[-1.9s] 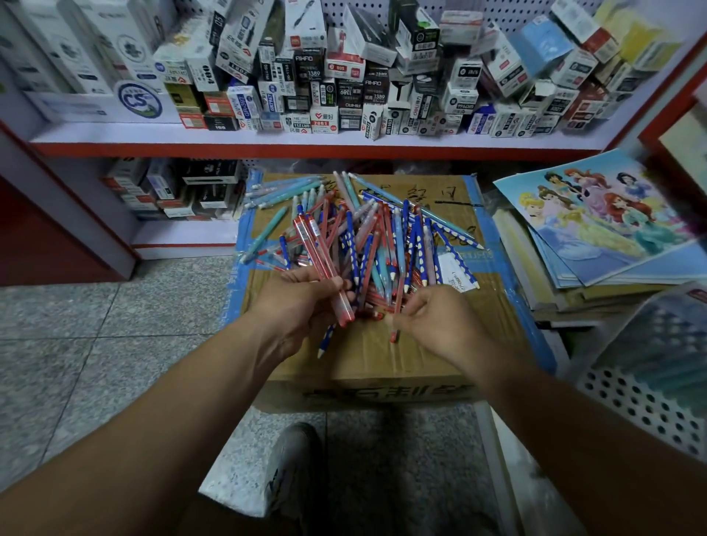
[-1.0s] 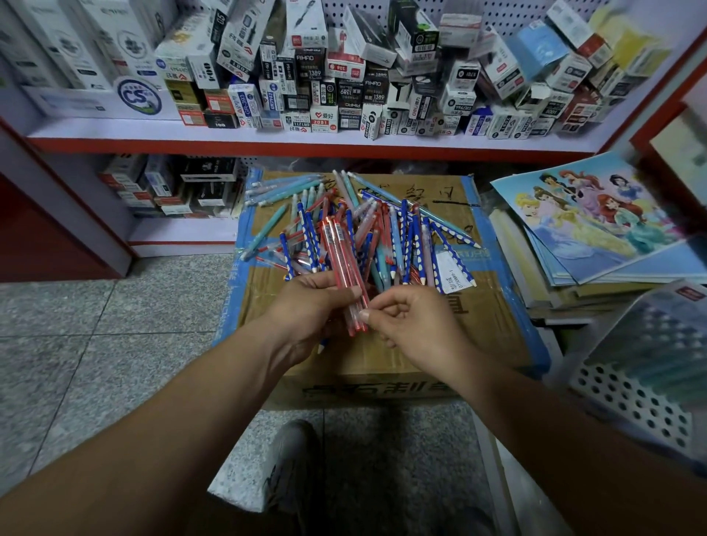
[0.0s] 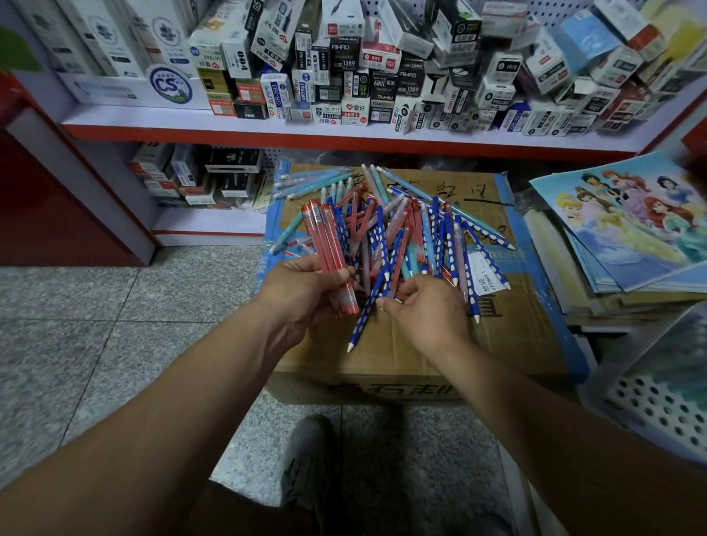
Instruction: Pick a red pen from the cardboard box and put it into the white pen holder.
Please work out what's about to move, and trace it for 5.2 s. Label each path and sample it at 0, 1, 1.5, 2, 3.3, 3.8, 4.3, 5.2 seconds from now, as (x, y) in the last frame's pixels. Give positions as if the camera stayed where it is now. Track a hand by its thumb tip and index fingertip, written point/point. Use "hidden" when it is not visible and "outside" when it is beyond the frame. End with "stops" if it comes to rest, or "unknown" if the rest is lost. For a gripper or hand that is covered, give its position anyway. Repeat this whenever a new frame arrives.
bunch of red pens: (330, 257) (335, 254) (368, 265) (377, 261) (371, 250) (534, 285) outside outside
red pen: (399, 264) (403, 255) (378, 255) (390, 258) hidden hidden hidden hidden
red pen: hidden hidden hidden hidden (433, 238) (662, 289) outside outside
left hand: (345, 275)/(351, 269) (349, 273)/(356, 266) (385, 289)/(388, 285) (398, 283)/(398, 274) (389, 270)/(390, 260) (557, 319)/(558, 308) outside outside
right hand: (380, 294)/(398, 291) (396, 280)/(399, 299) (385, 294)/(394, 299) (395, 297)/(404, 301) (443, 255)/(438, 263) (603, 371)/(617, 377) outside outside

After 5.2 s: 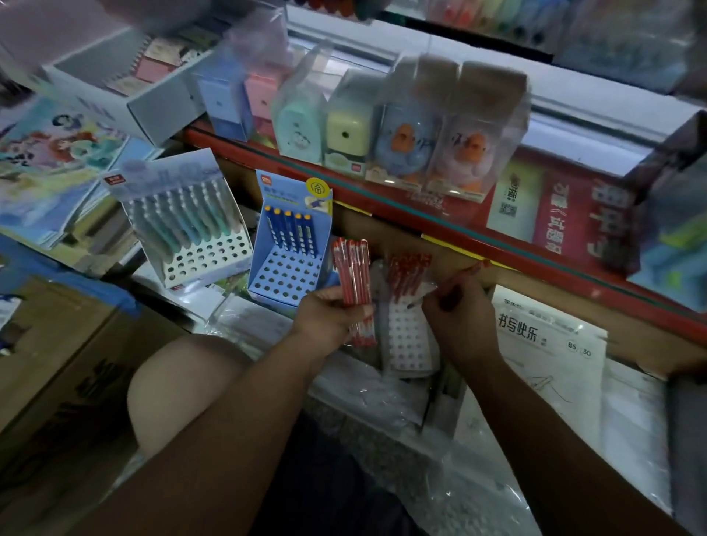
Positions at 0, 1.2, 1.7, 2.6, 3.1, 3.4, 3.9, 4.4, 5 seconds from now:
bunch of red pens: (356, 290) (360, 287) (384, 288) (366, 283) (366, 283) (366, 285) (384, 297) (358, 289) (365, 297)
red pen: (456, 281) (418, 276) hidden hidden hidden hidden hidden hidden hidden
red pen: hidden hidden (398, 274) (425, 279) (423, 282) (420, 283) hidden hidden hidden
red pen: hidden hidden hidden hidden hidden hidden (393, 284) (418, 280) (411, 287)
left hand: (372, 311)/(369, 297) (374, 310)/(373, 294) (389, 321)/(392, 306) (378, 309)/(379, 296) (377, 309)/(379, 295) (378, 310)/(378, 296) (394, 330)/(397, 314) (373, 315)/(374, 303) (378, 323)/(381, 309)
right hand: (430, 298)/(435, 299) (420, 275)/(428, 270) (391, 278)/(388, 275) (424, 277)/(431, 288) (423, 284)/(431, 290) (429, 272)/(432, 272) (398, 261)/(391, 248) (432, 267)/(436, 256) (423, 289)/(425, 283)

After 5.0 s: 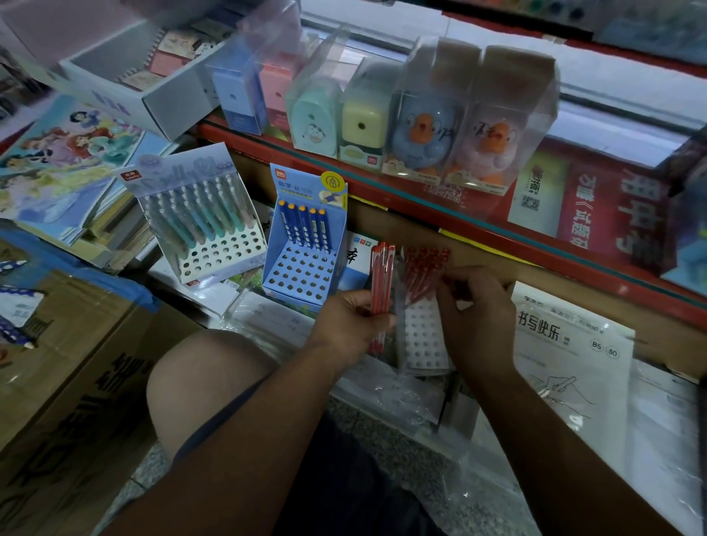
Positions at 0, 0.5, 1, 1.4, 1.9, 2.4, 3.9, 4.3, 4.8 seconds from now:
bunch of red pens: (381, 294) (384, 294) (405, 306) (393, 300) (392, 299) (402, 301) (412, 298) stops
red pen: hidden hidden (416, 299) (452, 300) (435, 291) hidden hidden hidden hidden
left hand: (395, 321)/(398, 306) (397, 319)/(399, 304) (409, 341)/(417, 328) (401, 334)/(409, 324) (400, 333)/(404, 324) (403, 336)/(408, 327) (415, 333)/(417, 330) (412, 332)/(421, 328) (412, 329)/(424, 323)
right hand: (441, 286)/(443, 280) (428, 287)/(431, 281) (428, 286)/(434, 270) (477, 280)/(483, 276) (447, 297)/(446, 285) (425, 291)/(430, 289) (452, 297)/(452, 285) (446, 295)/(443, 285) (441, 293)/(438, 282)

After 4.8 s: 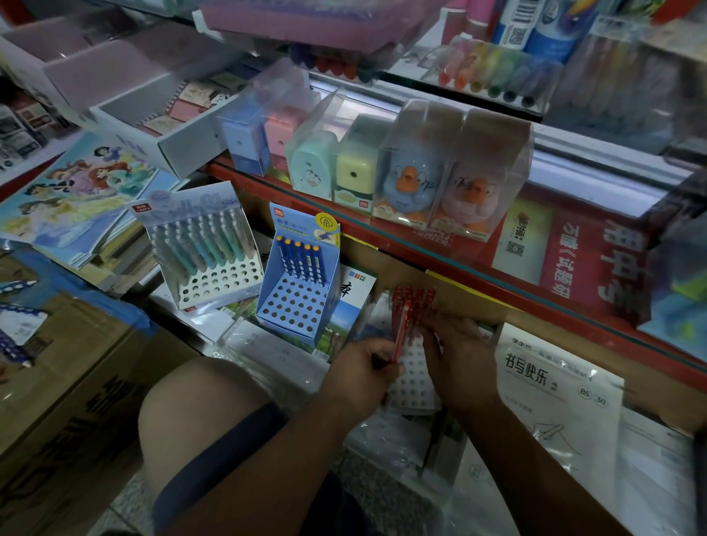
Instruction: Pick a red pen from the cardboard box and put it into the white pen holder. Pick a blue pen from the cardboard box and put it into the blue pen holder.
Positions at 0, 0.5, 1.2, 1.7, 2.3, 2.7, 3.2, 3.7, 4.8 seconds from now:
left hand: (396, 367)/(408, 362) (395, 366)/(405, 360) (410, 358)/(400, 350) (398, 367)/(387, 366) (400, 367)/(390, 362) (284, 295)/(285, 306) outside outside outside
right hand: (427, 332)/(424, 321) (426, 327)/(425, 318) (458, 311)/(466, 299) (440, 323)/(442, 309) (428, 340)/(435, 320) (335, 332)/(334, 324) outside (17, 367)/(29, 356) (20, 320)/(25, 317)

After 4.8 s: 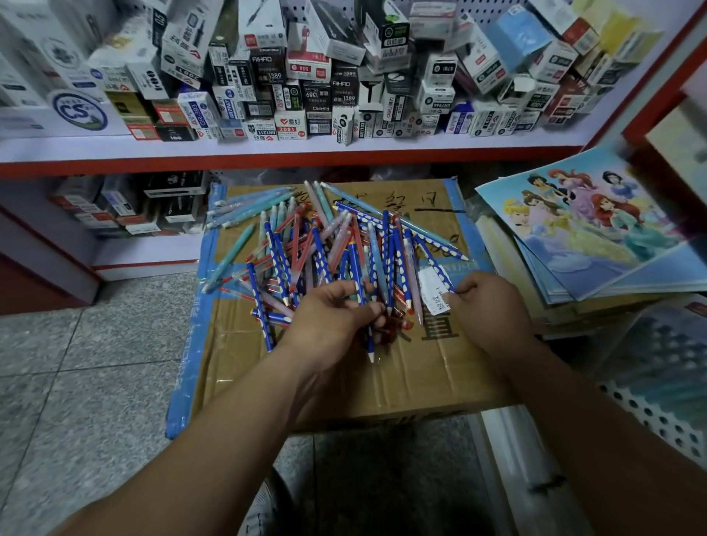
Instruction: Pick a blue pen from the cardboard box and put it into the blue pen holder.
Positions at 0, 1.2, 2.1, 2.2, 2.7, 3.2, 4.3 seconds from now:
bunch of blue spotted pens: (361, 301) (354, 296) (356, 292) (357, 292) (366, 294) (360, 292) (331, 286)
blue spotted pen: (435, 264) (358, 292) hidden hidden hidden hidden hidden
blue spotted pen: (402, 265) (395, 266) (362, 287) hidden hidden hidden hidden
blue spotted pen: hidden (422, 256) (422, 269) (422, 269) (416, 267) (373, 286) hidden
left hand: (376, 309)/(371, 295) (369, 303)/(363, 299) (372, 303)/(373, 309) (374, 302)/(374, 304) (380, 303)/(383, 305) (373, 297)/(370, 309) (348, 299)/(348, 291)
right hand: (448, 292)/(456, 296) (404, 294)/(418, 304) (423, 274)/(432, 276) (417, 277)/(431, 275) (418, 292)/(423, 296) (380, 314)/(383, 300) (379, 275)/(393, 263)

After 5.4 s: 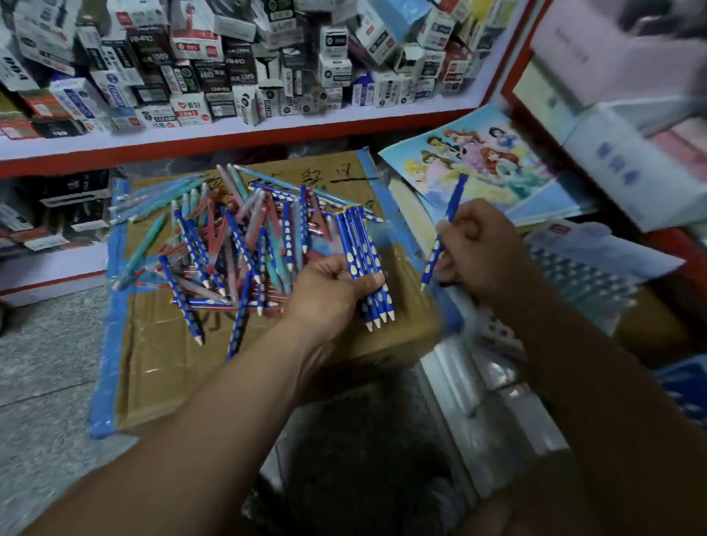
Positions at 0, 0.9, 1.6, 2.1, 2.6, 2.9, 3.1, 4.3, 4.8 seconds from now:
bunch of blue spotted pens: (366, 267) (540, 348) (584, 385) (584, 386) (582, 384) (586, 386) (595, 393) (582, 379) (588, 380)
blue spotted pen: (444, 231) outside outside outside outside outside hidden hidden hidden
blue spotted pen: hidden hidden hidden hidden hidden hidden hidden (700, 390) (676, 389)
left hand: (380, 281)/(381, 274) (548, 372)/(549, 360) (591, 410)/(596, 397) (590, 412)/(600, 400) (586, 409)/(595, 398) (589, 411)/(599, 401) (599, 419)/(603, 404) (590, 405)/(593, 396) (595, 409)/(596, 394)
right hand: (439, 226)/(449, 234) outside outside outside outside outside outside outside (675, 376)/(681, 406)

